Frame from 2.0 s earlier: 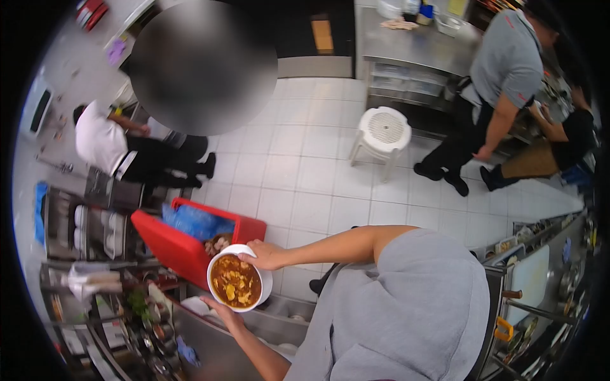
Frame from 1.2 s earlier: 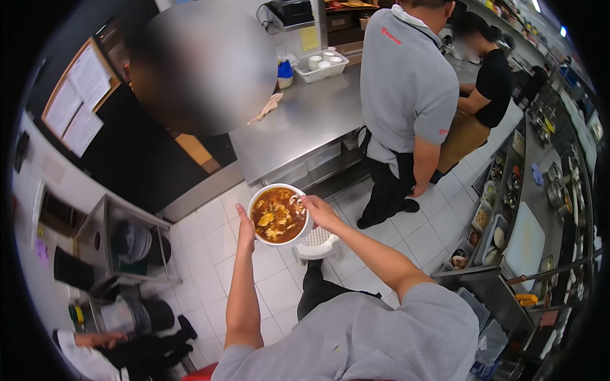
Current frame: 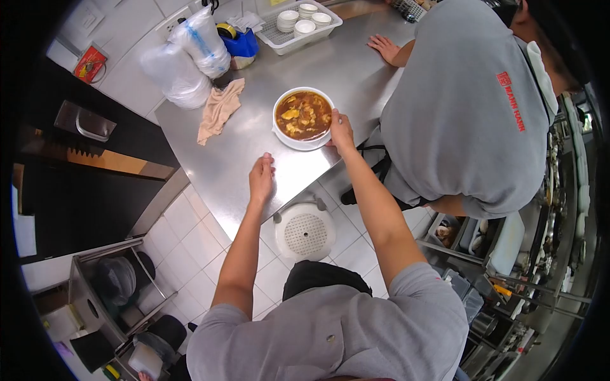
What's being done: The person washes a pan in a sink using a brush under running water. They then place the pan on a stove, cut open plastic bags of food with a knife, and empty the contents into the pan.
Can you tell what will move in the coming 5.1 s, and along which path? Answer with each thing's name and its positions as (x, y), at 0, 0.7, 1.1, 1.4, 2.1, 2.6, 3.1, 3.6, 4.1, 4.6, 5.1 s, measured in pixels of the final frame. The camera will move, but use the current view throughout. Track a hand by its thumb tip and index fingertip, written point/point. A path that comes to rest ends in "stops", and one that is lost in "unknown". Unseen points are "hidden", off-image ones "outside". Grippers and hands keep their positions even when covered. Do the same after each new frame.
white bowl of soup on a saucer: (304, 116) (318, 87) (332, 79) (342, 65) (353, 68) (353, 68) hidden hidden hidden hidden hidden
left hand: (266, 153)/(269, 157) (282, 94)/(288, 99) (307, 90)/(312, 99) (315, 73)/(318, 82) (320, 125)/(319, 127) (362, 263)/(354, 247) (361, 244)/(357, 212) (353, 288)/(344, 272) (403, 324)/(398, 317) (475, 325)/(477, 319) outside
right hand: (335, 109)/(335, 117) (346, 211)/(341, 211) (385, 296)/(381, 299) (379, 321)/(371, 324) (385, 339)/(377, 341) (414, 344)/(408, 343) (390, 354)/(384, 356) (417, 348)/(411, 347) (452, 336)/(446, 335) (455, 345)/(450, 342) (456, 353)/(453, 350)

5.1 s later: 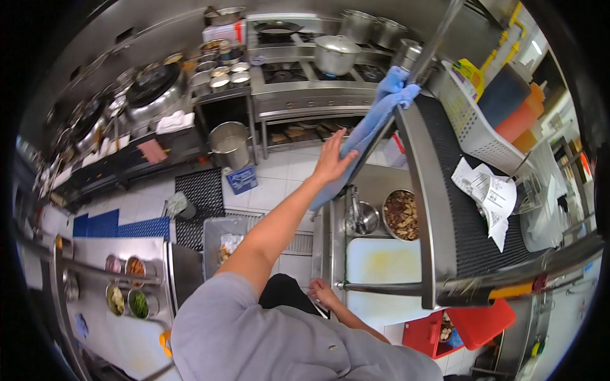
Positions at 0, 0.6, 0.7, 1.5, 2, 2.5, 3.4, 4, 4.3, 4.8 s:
long blue towel: (367, 131) (378, 120) (368, 109) (390, 131) (401, 108) hidden hidden hidden hidden hidden
metal pan with black handle: hidden hidden hidden hidden hidden hidden (537, 189) (539, 212) (540, 218) (543, 210)
left hand: (354, 151)/(344, 131) (322, 137)/(321, 129) (320, 133)/(323, 124) (351, 109)/(355, 111) (408, 117)/(408, 120) (465, 126)/(464, 130) (504, 156)/(502, 159) (526, 177)/(524, 179) (534, 188)/(532, 190) (535, 190)/(534, 192)
right hand: (312, 281)/(310, 282) (294, 166)/(302, 163) (288, 142)/(299, 134) (389, 158)/(385, 155) (388, 167)/(384, 171) (442, 175)/(436, 174) (500, 190)/(496, 192) (529, 220)/(527, 223) (529, 220)/(529, 219) (532, 216)/(532, 216)

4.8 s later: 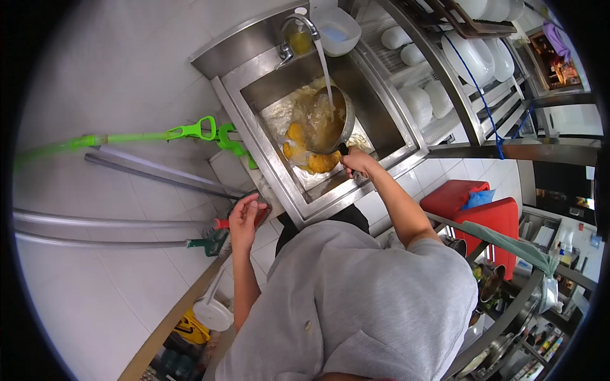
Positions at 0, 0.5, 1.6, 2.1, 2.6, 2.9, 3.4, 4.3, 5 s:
metal pan with black handle: (327, 120) (322, 114) hidden (305, 117) (303, 112) (308, 108) (308, 106) stops
bamboo wok brush: hidden hidden hidden hidden (388, 139) (331, 124) (329, 123) (320, 122) (323, 121)
right hand: (342, 161)/(343, 164) (332, 154)/(334, 156) unknown

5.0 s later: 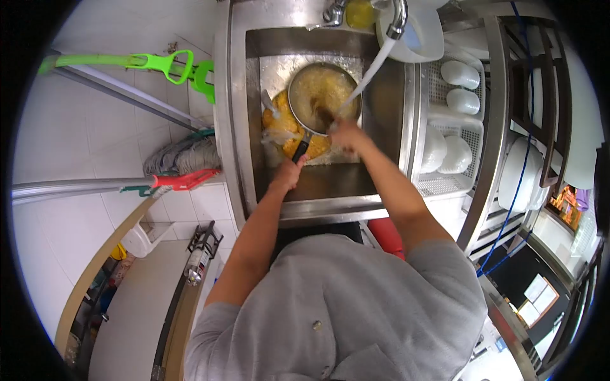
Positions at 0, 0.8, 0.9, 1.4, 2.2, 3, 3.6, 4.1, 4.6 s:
metal pan with black handle: (324, 98) (326, 98) (325, 98) (326, 98) (330, 104) (336, 105) (329, 101) (339, 108) (333, 107)
bamboo wok brush: (325, 116) (333, 104) (329, 129) (335, 101) (314, 100) (301, 93) (337, 143) (358, 131) (335, 142)
left hand: (308, 156)/(296, 177) (307, 156)/(296, 176) (308, 155)/(295, 176) (307, 156)/(294, 176) (313, 145)/(305, 168) (314, 148)/(306, 171) (307, 145)/(292, 153) (312, 139)/(298, 139) (307, 142)/(291, 145)
right hand: (334, 121)/(340, 118) (332, 126)/(337, 135) (331, 138)/(335, 142) (332, 129)/(334, 121) (314, 106)/(314, 108) (300, 97)/(304, 95) (342, 157)/(345, 139) (358, 155)/(356, 142) (339, 154)/(343, 139)

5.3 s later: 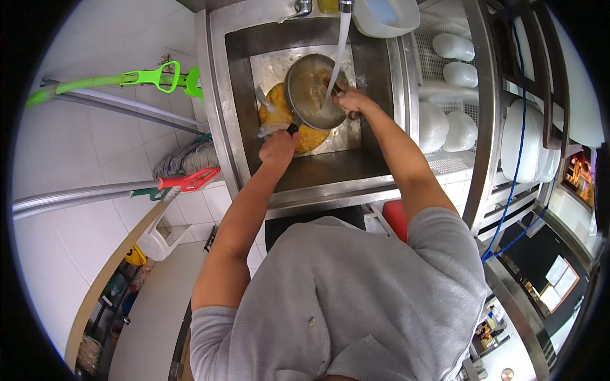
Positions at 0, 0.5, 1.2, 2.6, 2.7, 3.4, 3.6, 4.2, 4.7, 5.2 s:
bamboo wok brush: (335, 89) (319, 129) (314, 108) (310, 91) (306, 112) (291, 105) (300, 95) (305, 113) (285, 92) (306, 79)
left hand: (297, 136)/(282, 142) (297, 143)/(286, 153) (293, 142)/(285, 153) (291, 139)/(280, 151) (290, 139)/(280, 153) (292, 136)/(282, 158) (291, 136)/(281, 157) (291, 135)/(282, 151) (295, 138)/(288, 152) (299, 145)/(289, 154)
right hand: (334, 111)/(339, 93) (333, 134)/(338, 127) (325, 120)/(329, 110) (321, 110)/(320, 93) (323, 121)/(318, 104) (300, 120)/(305, 101) (306, 119)/(307, 98) (315, 128)/(322, 112) (282, 103)/(293, 90) (290, 85)/(312, 83)

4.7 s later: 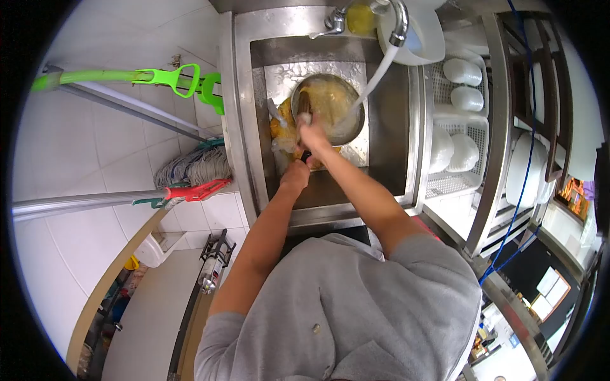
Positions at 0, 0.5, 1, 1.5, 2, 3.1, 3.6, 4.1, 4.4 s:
bamboo wok brush: (304, 108) (325, 96) (314, 120) (329, 129) (324, 125) (352, 138) (352, 144) (360, 101) (327, 136)
right hand: (301, 119)/(312, 107) (309, 101)/(330, 101) (316, 134)/(325, 115) (340, 138)/(344, 131) (332, 139)/(331, 120) (360, 153)/(354, 136) (372, 152)/(371, 147) (376, 112)/(379, 105) (348, 148)/(350, 132)

